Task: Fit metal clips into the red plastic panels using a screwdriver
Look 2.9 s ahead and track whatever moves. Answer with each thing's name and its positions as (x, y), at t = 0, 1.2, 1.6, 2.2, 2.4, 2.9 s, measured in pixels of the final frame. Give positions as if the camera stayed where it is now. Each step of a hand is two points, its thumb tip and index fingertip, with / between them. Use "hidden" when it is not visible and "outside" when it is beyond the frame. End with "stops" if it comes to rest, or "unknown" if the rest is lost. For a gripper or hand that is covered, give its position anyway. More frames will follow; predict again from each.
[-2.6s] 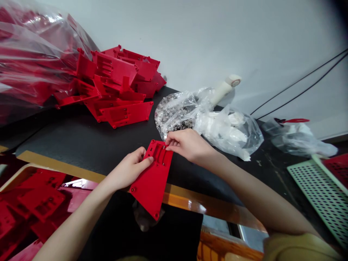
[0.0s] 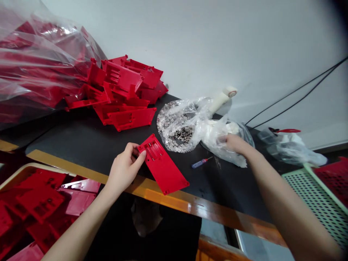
right hand: (215, 144)/(219, 146) (213, 140)/(217, 143) (234, 126)/(233, 128) (148, 136)/(150, 136) (146, 144)/(146, 145) (146, 146)/(144, 145)

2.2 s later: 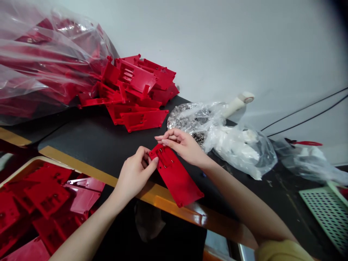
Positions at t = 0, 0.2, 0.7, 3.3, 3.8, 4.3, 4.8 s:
red plastic panel: (176, 175) (176, 176) (176, 176) hidden hidden (175, 184) (174, 181)
small purple-handled screwdriver: (215, 172) (215, 172) (215, 172) hidden hidden hidden (180, 148)
right hand: (163, 140)/(164, 141) (159, 149)/(158, 150) (157, 150)/(156, 149) unknown

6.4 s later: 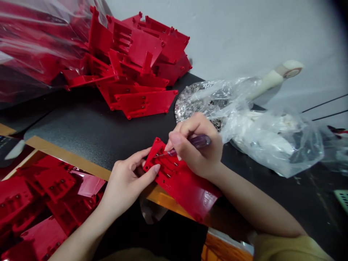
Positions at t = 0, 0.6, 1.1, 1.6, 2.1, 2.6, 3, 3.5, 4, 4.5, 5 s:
small purple-handled screwdriver: (184, 147) (183, 157) (178, 151) (195, 136) (180, 143) (179, 147) (191, 134) (183, 142) (181, 143) (182, 141) (182, 135)
left hand: (158, 166)/(155, 148) (159, 165)/(158, 150) (160, 165)/(156, 151) (154, 162)/(149, 144) (151, 163)/(149, 146) stops
right hand: (166, 137)/(183, 150) (158, 151)/(183, 164) (158, 145)/(181, 156) (214, 91)/(205, 123) (164, 132)/(188, 149) (163, 131)/(177, 150) (190, 112)/(194, 133) (174, 128)/(177, 151) (172, 131)/(182, 149) (173, 123)/(177, 146) (179, 110)/(181, 134)

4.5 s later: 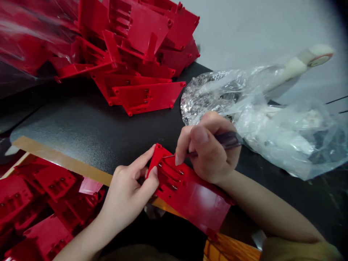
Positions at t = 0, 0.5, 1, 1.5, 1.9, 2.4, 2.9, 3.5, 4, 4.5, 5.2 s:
red plastic panel: (188, 191) (190, 191) (187, 191) (187, 192) (186, 191) (186, 193) (188, 195) (188, 195) (189, 195) (174, 171) (169, 165)
small purple-handled screwdriver: (200, 149) (198, 139) (196, 150) (196, 153) (199, 159) (195, 158) (210, 170) (201, 169) (271, 157) (300, 179) (208, 184)
left hand: (155, 167)/(155, 145) (156, 168)/(155, 146) (156, 167)/(155, 146) (155, 167)/(156, 146) (154, 167)/(156, 147) (156, 167)/(155, 146) (160, 178)/(155, 146) (161, 181)/(157, 147) (156, 172)/(156, 153) (163, 201)/(165, 202) (169, 199)/(166, 163)
right hand: (189, 125)/(191, 152) (196, 107)/(194, 137) (173, 133)/(192, 158) (171, 135)/(192, 160) (163, 148)/(199, 165) (171, 140)/(188, 170) (188, 137)/(197, 167) (169, 150)/(183, 176) unknown

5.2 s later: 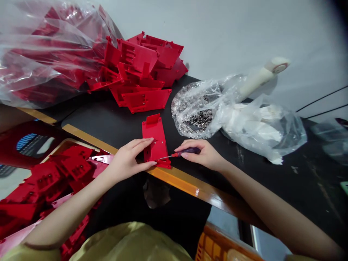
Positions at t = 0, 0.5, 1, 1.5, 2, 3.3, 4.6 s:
small purple-handled screwdriver: (182, 153) (177, 152) (176, 155) (175, 156) (175, 156) (182, 158) (182, 157)
left hand: (155, 163)/(154, 140) (156, 163)/(156, 141) (156, 161)/(155, 141) (157, 159)/(155, 141) (158, 157)/(161, 141) (165, 154)/(165, 142) (164, 158)/(163, 142)
right hand: (180, 155)/(174, 153) (173, 156)/(171, 154) (173, 158)/(171, 156) (172, 158)/(172, 159) (169, 158)/(179, 167) (179, 159)/(178, 160) (175, 159)/(184, 161)

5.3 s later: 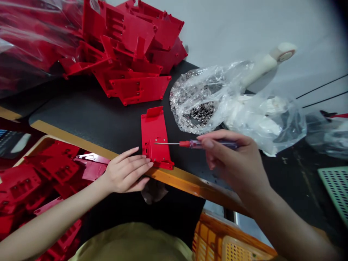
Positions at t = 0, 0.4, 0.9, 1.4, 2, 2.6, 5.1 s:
red plastic panel: (156, 138) (156, 138) (155, 138) (154, 136) (155, 138) (156, 137) (169, 164)
small purple-handled screwdriver: (197, 144) (186, 149) (177, 142) (183, 144) (188, 146) hidden hidden
left hand: (148, 175)/(155, 169) (145, 165)/(154, 166) (148, 166)/(154, 164) (145, 164)/(154, 162) (147, 161)/(154, 158) (145, 161)/(155, 158) (173, 148)/(168, 143)
right hand: (196, 139)/(199, 141) (223, 101)/(209, 134) (191, 112)/(187, 150) (177, 129)/(178, 160) (227, 105)/(213, 144) (207, 120)/(198, 150) unknown

